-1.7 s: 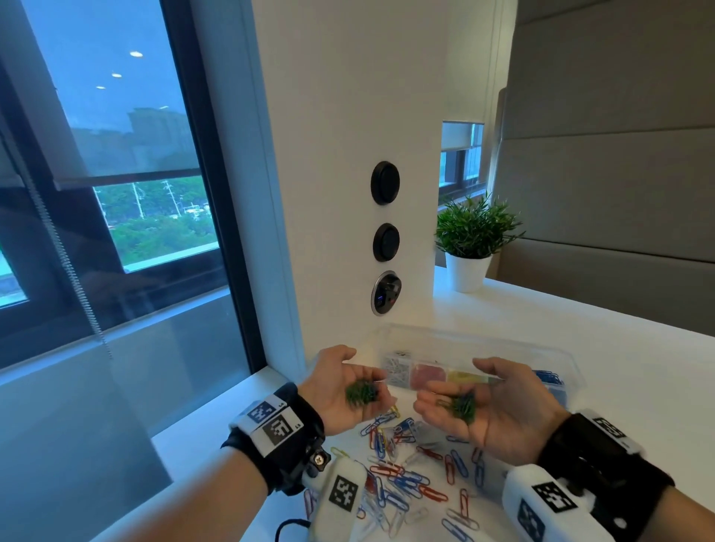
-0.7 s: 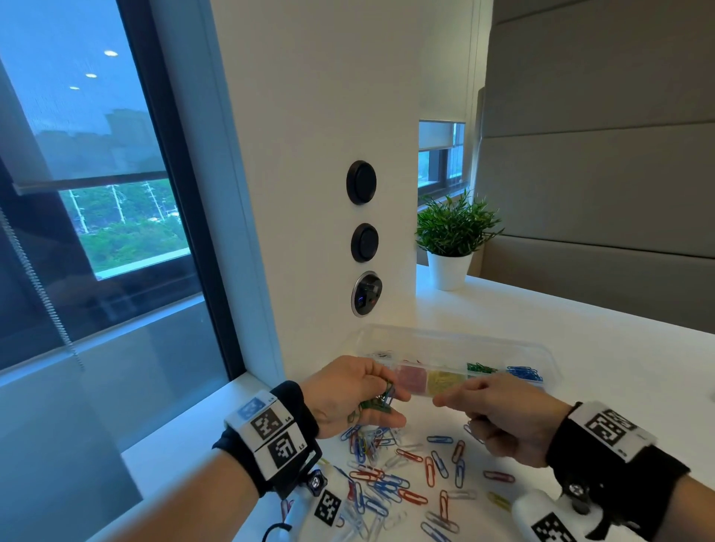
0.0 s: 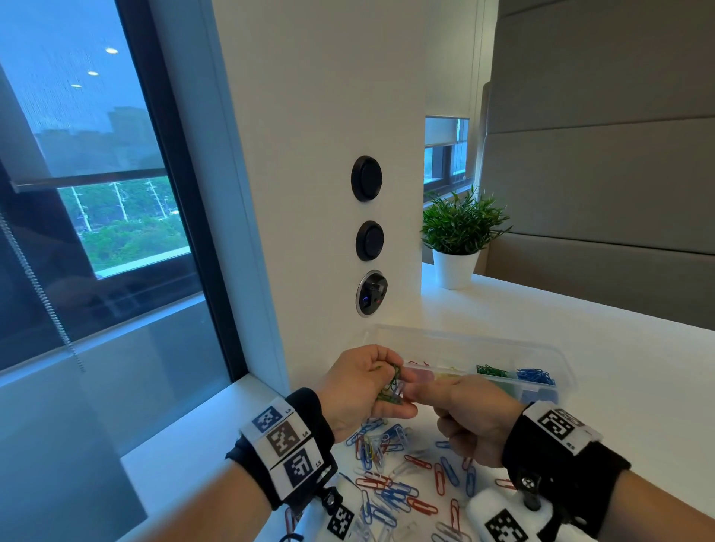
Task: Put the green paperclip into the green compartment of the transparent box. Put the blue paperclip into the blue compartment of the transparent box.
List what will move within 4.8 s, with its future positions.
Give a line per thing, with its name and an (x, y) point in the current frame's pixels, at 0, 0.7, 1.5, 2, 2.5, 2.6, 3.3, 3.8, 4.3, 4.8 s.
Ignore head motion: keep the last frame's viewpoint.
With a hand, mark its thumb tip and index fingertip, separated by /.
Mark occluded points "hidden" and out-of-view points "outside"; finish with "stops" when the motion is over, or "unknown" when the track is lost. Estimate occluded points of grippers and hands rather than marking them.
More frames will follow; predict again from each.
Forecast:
bunch of green paperclips: (392, 388) (397, 383) (384, 384) (444, 334) (442, 338) (441, 338) (482, 349) (487, 358) (492, 371) hidden
bunch of green paperclips: hidden hidden hidden (537, 349) (522, 355) (510, 357) hidden hidden hidden hidden
left hand: (390, 366)/(403, 367) (395, 361)/(409, 362) (385, 362)/(401, 364) (445, 323)/(456, 322) (445, 317)/(457, 329) (445, 317)/(454, 328) (492, 318)/(498, 343) (497, 333)/(501, 343) (482, 340)/(492, 346) (482, 366)/(483, 362)
right hand: (402, 389)/(405, 393) (415, 388)/(416, 386) (452, 398)/(461, 404) (535, 308)/(507, 335) (535, 304)/(498, 338) (520, 304)/(491, 337) (529, 362)/(512, 345) (525, 363)/(510, 337) (525, 364)/(511, 336) (527, 365)/(513, 331)

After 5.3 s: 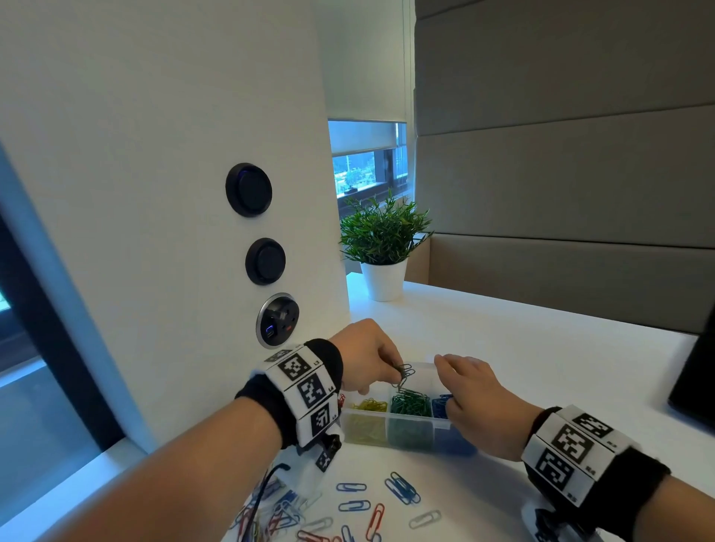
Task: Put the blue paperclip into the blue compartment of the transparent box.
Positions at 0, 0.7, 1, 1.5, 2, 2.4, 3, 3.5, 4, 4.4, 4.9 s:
single dark green paperclip: (407, 371) (410, 372) (454, 379) (440, 434) (421, 506) (421, 506) hidden hidden hidden hidden hidden
bunch of blue paperclips: hidden hidden hidden hidden hidden (448, 476) (448, 508) (427, 507) (404, 506) (423, 510) (431, 517)
bunch of blue paperclips: hidden hidden hidden hidden hidden hidden hidden (296, 489) (286, 501) hidden hidden
left hand: (400, 373)/(402, 374) (409, 383)/(409, 383) (401, 380)/(409, 368) (302, 478)/(301, 481) (354, 480)/(352, 477) (350, 477)/(356, 470) (348, 496)/(349, 501) (294, 486)/(311, 479) (321, 469)/(315, 485) (356, 538)/(360, 534) outside/(355, 539)
right hand: (446, 389)/(433, 349) (418, 368)/(420, 377) (458, 361)/(460, 372) (422, 491)/(422, 495) (418, 483)/(411, 488) (448, 463)/(422, 464) (437, 494)/(424, 485) outside (413, 457)/(371, 476) (432, 445)/(385, 482) (427, 470)/(390, 494)

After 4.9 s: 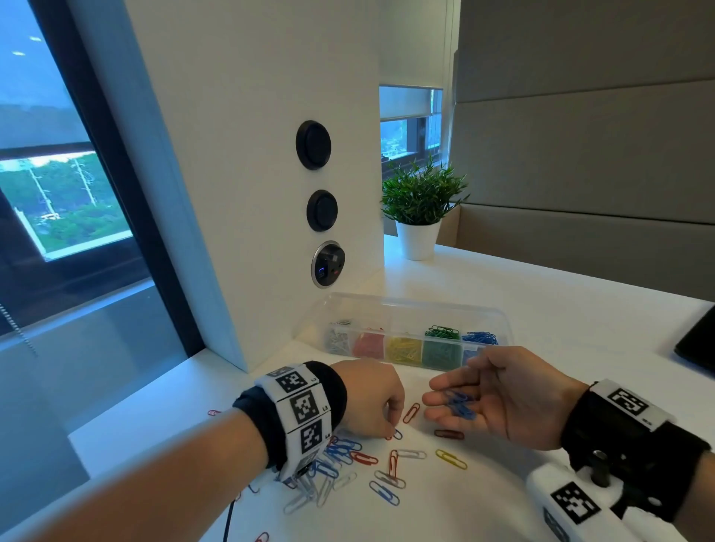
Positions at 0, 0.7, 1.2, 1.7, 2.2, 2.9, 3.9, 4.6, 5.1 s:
bunch of blue paperclips: (460, 405) hidden hidden hidden (398, 377) hidden (378, 344) hidden hidden
left hand: (401, 426)/(397, 423) (288, 356)/(283, 362) (306, 403)/(300, 412) (321, 423)/(322, 424) (356, 455)/(356, 434) (337, 443)/(325, 452) (317, 390)/(323, 378) (323, 373)/(322, 375) (329, 367)/(326, 370)
right hand: (460, 371)/(427, 390) (367, 435)/(367, 437) (342, 437)/(346, 439) (359, 427)/(364, 439) (393, 367)/(390, 373) (373, 375)/(364, 383) (381, 350)/(375, 345) (334, 374)/(339, 379) (338, 369)/(349, 372)

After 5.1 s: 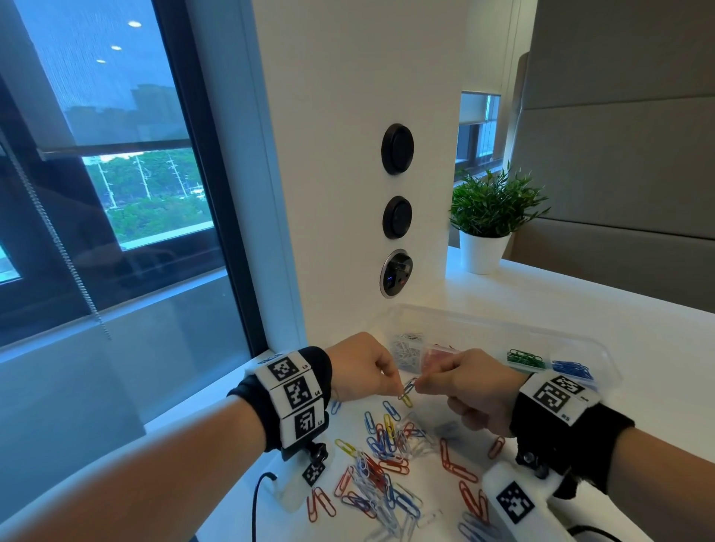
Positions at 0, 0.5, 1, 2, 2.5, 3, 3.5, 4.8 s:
left hand: (404, 386)/(399, 388) (395, 379)/(391, 387) (392, 369)/(395, 373) (405, 361)/(402, 367) (409, 363)/(401, 370) (408, 374)/(399, 378) (388, 387)/(391, 393) (346, 398)/(353, 407)
right hand: (414, 389)/(426, 393) (414, 395)/(429, 404) (417, 383)/(440, 400) (424, 353)/(428, 376) (407, 365)/(416, 379) (401, 371)/(405, 381) (394, 371)/(398, 380) (401, 389)/(403, 400)

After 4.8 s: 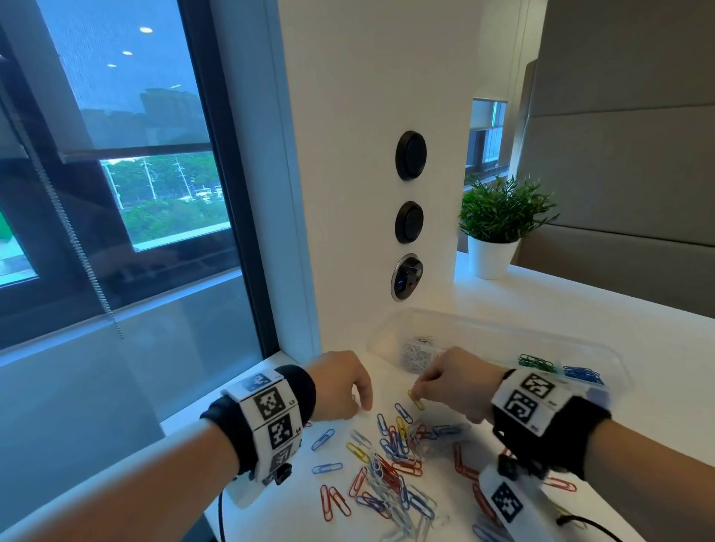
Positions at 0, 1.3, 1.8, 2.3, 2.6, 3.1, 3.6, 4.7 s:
bunch of blue paperclips: hidden hidden hidden (397, 380) (425, 395) hidden hidden (467, 412)
bunch of blue paperclips: hidden hidden hidden hidden (311, 374) hidden hidden (339, 376)
single blue paperclip: hidden hidden (347, 405) (347, 405) (347, 405) (355, 406) (362, 408) hidden
left hand: (358, 400)/(366, 409) (378, 464)/(382, 452) (332, 463)/(332, 429) (331, 431)/(316, 443) (324, 358)/(321, 374) (357, 412)/(353, 403) (362, 412)/(357, 401) (375, 353)/(355, 376)
right hand: (414, 392)/(415, 402) (394, 498)/(420, 491) (409, 432)/(419, 441) (381, 373)/(388, 374) (411, 387)/(415, 386) (418, 430)/(411, 436) (417, 435)/(410, 431) (433, 411)/(438, 418)

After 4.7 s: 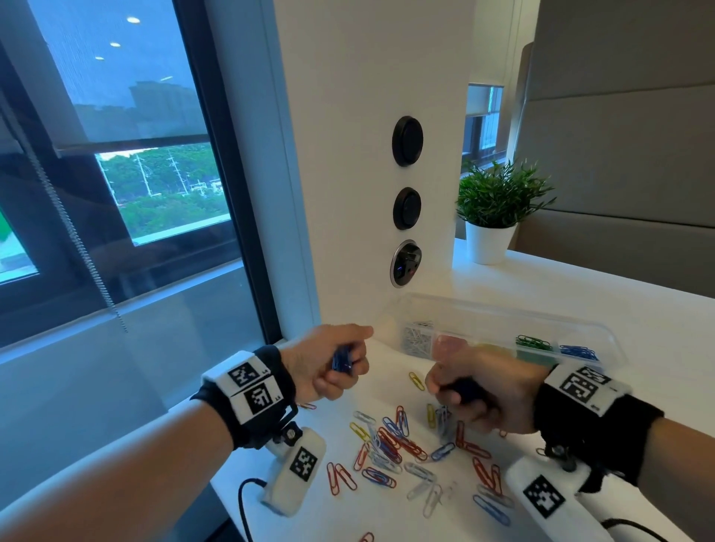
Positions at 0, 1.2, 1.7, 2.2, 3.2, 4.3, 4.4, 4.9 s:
bunch of blue paperclips: (342, 359) hidden hidden hidden hidden (562, 320) (567, 326) hidden
single blue paperclip: hidden (377, 390) (357, 379) (383, 367) hidden hidden hidden hidden
left hand: (376, 336)/(357, 358) (372, 377)/(370, 383) (350, 371)/(349, 380) (378, 365)/(371, 373) (563, 334)/(556, 340) (577, 289)/(588, 320) (581, 289)/(589, 325) (548, 310)/(563, 312)
right hand: (433, 390)/(439, 396) (414, 410)/(420, 418) (408, 412)/(412, 410) (433, 403)/(447, 418) (607, 335)/(606, 348) (617, 348)/(607, 341) (617, 348)/(605, 340) (623, 391)/(621, 390)

